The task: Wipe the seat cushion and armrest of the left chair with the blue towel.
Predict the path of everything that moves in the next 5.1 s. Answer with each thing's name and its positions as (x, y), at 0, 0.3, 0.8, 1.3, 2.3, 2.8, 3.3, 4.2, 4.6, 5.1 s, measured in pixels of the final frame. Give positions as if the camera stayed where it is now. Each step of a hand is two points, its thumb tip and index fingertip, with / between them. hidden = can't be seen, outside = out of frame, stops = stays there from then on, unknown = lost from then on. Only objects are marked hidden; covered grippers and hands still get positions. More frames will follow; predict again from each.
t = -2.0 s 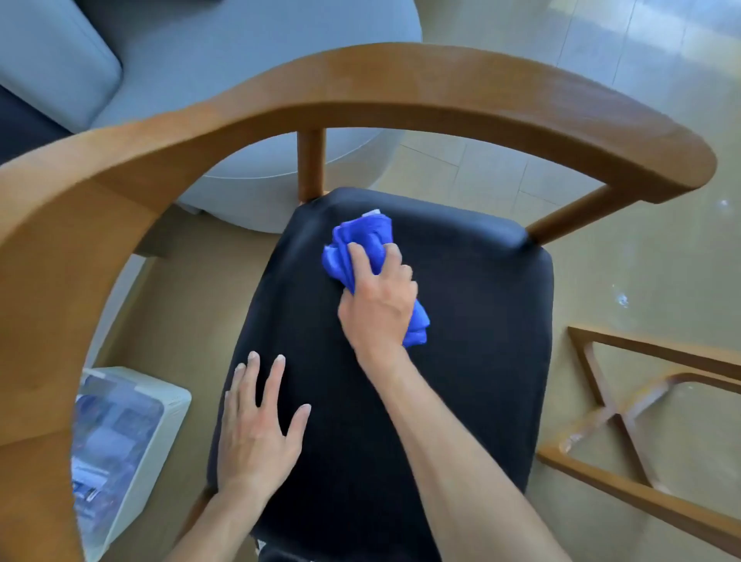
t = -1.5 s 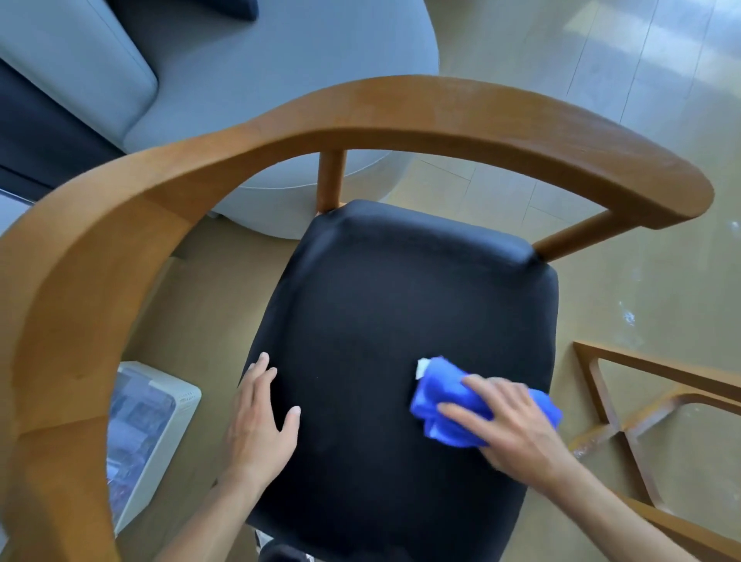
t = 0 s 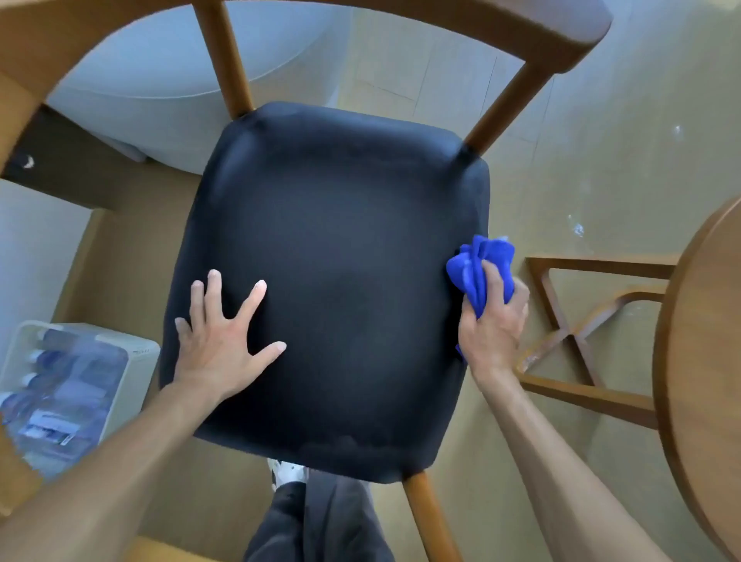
blue towel: (483, 287) (377, 403) (316, 449) (527, 258) (387, 395) (455, 172) (255, 190) (332, 119) (398, 204) (387, 380)
left hand: (281, 342)/(256, 281) (234, 326)/(254, 282) (211, 332)/(250, 285) (296, 342)/(257, 306) (240, 360)/(228, 332) (301, 332)/(260, 315) (301, 329)/(255, 311) (296, 327)/(256, 313) (301, 330)/(258, 310) (286, 345)/(254, 311)
right hand: (471, 301)/(484, 268) (380, 430)/(345, 401) (333, 491)/(324, 494) (534, 266)/(504, 277) (403, 411)/(389, 421) (444, 192)/(444, 144) (241, 202)/(221, 165) (326, 122)/(304, 95) (386, 213)/(386, 175) (408, 420)/(373, 395)

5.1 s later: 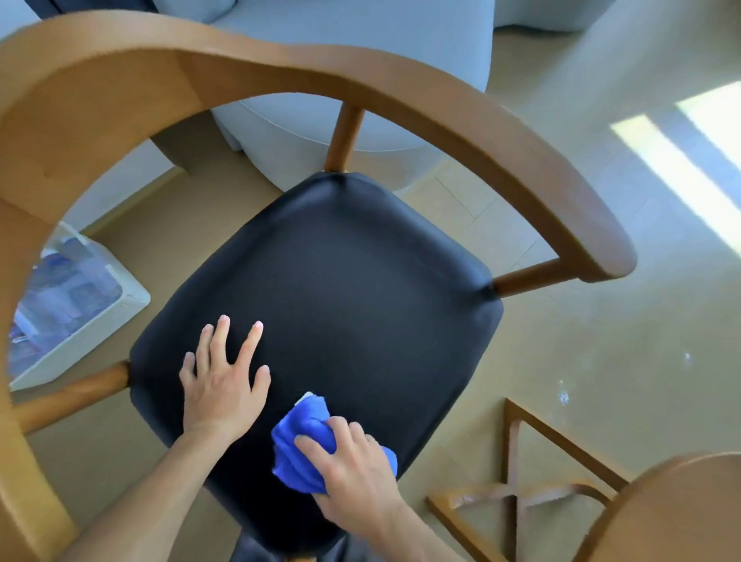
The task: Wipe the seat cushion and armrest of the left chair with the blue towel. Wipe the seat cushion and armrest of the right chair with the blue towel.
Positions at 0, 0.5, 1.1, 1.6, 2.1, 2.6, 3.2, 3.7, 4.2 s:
blue towel: (326, 450) (492, 346) (265, 530) (473, 425) outside hidden hidden hidden hidden
left hand: (260, 368)/(252, 325) (256, 369)/(251, 325) (249, 371)/(252, 324) (253, 401)/(255, 365) outside/(707, 421) unknown
right hand: (324, 500)/(307, 457) (492, 336)/(506, 306) outside/(246, 558) (472, 437)/(472, 392) outside unknown

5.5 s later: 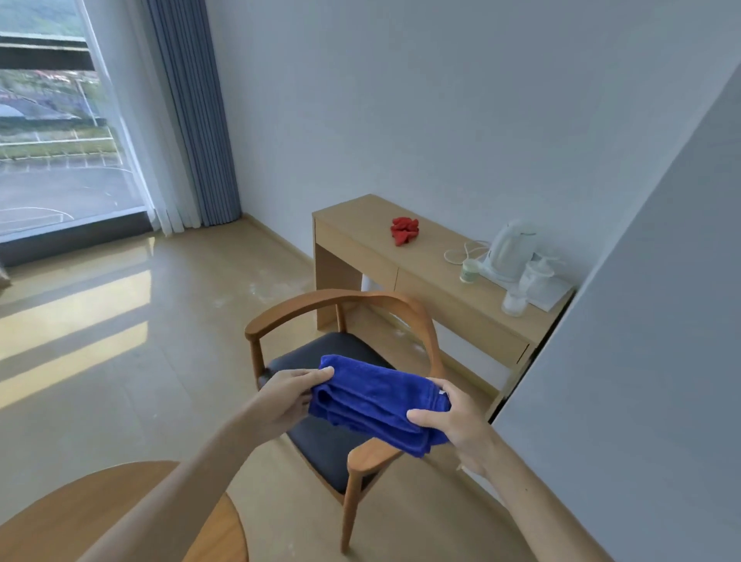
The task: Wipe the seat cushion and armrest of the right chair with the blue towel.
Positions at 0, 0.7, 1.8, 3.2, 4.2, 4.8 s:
blue towel: (379, 403) (383, 325) (349, 335) (332, 365) (315, 350) (336, 403)
left hand: (335, 372)/(335, 380) (360, 314)/(357, 315) (337, 344)/(333, 346) (298, 386)/(285, 379) (294, 412)/(286, 401) (290, 423)/(284, 402)
right hand: (403, 415)/(412, 384) (403, 328)/(405, 320) (362, 325)/(354, 320) (335, 373)/(319, 369) (312, 355)/(302, 346) (340, 409)/(323, 407)

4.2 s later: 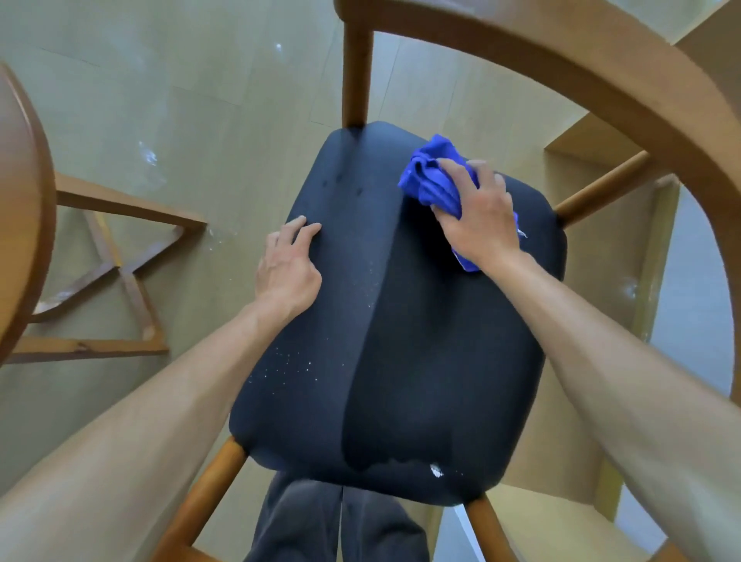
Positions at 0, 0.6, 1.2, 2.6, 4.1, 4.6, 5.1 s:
blue towel: (456, 197) (363, 328) (404, 265) (363, 160) (357, 240) (345, 385) (397, 374)
left hand: (295, 257)/(313, 222) (275, 265)/(311, 219) (297, 284)/(305, 247) (381, 180)/(391, 122) (371, 262)/(379, 222) (364, 405)/(380, 371) (404, 405)/(436, 364)
right hand: (439, 201)/(446, 161) (356, 346)/(341, 309) (398, 290)/(381, 252) (476, 276)/(482, 247) (476, 276)/(484, 243) (476, 276)/(483, 244) (504, 293)/(512, 262)

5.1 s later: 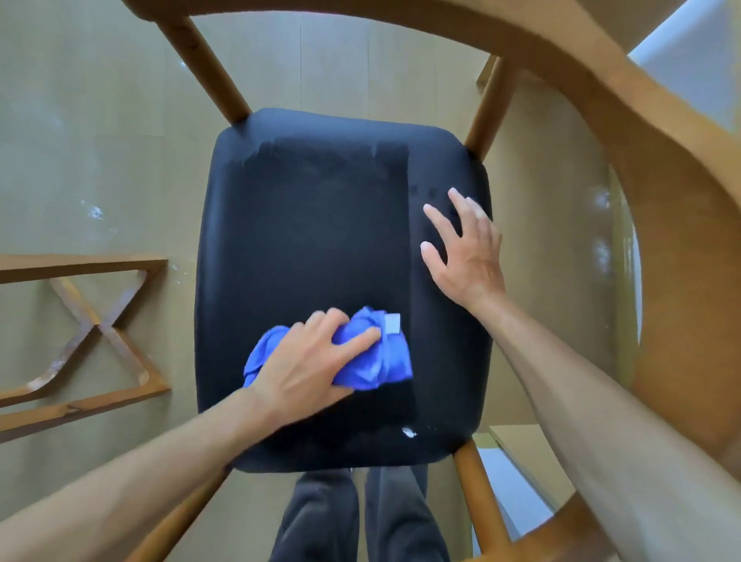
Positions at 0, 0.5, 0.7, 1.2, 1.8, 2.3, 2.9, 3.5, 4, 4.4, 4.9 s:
blue towel: (332, 353) (420, 327) (418, 381) (372, 437) (386, 422) (281, 414) (411, 377) (259, 410) (334, 316) (355, 263) (375, 264)
left hand: (348, 381)/(367, 334) (439, 350)/(448, 316) (423, 406)/(448, 390) (366, 493)/(405, 471) (396, 453)/(417, 437) (301, 434)/(317, 426) (421, 407)/(444, 378) (275, 424)/(298, 415) (312, 275)/(297, 270) (330, 252)/(309, 234) (310, 287)/(296, 254)
right hand: (430, 244)/(431, 210) (453, 239)/(443, 226) (458, 237)/(445, 220) (450, 237)/(444, 210) (445, 239)/(446, 209) (441, 249)/(447, 211) (430, 267)/(432, 230) (438, 280)/(436, 251) (363, 321)/(376, 279) (381, 282)/(368, 259) (402, 270)/(404, 234)

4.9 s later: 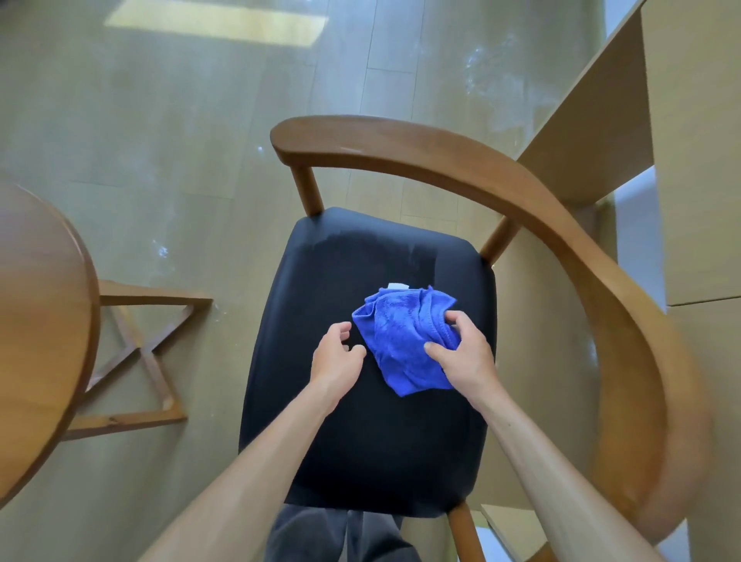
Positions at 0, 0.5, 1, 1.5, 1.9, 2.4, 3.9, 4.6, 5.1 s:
blue towel: (408, 337) (389, 327) (373, 320) (378, 264) (400, 160) (372, 353) (375, 327) (375, 343) (376, 324)
left hand: (356, 347)/(347, 320) (367, 331)/(401, 256) (334, 308)/(345, 303) (342, 253)/(337, 240) (319, 128)/(336, 92) (304, 441)/(316, 425) (330, 367)/(323, 367) (321, 347)/(322, 345) (351, 345)/(361, 321)
right hand: (427, 345)/(431, 319) (425, 338)/(395, 278) (391, 303)/(381, 291) (441, 210)/(422, 211) (499, 121)/(490, 105) (432, 431)/(423, 428) (409, 377)/(415, 377) (424, 370)/(431, 369) (403, 366)/(393, 336)

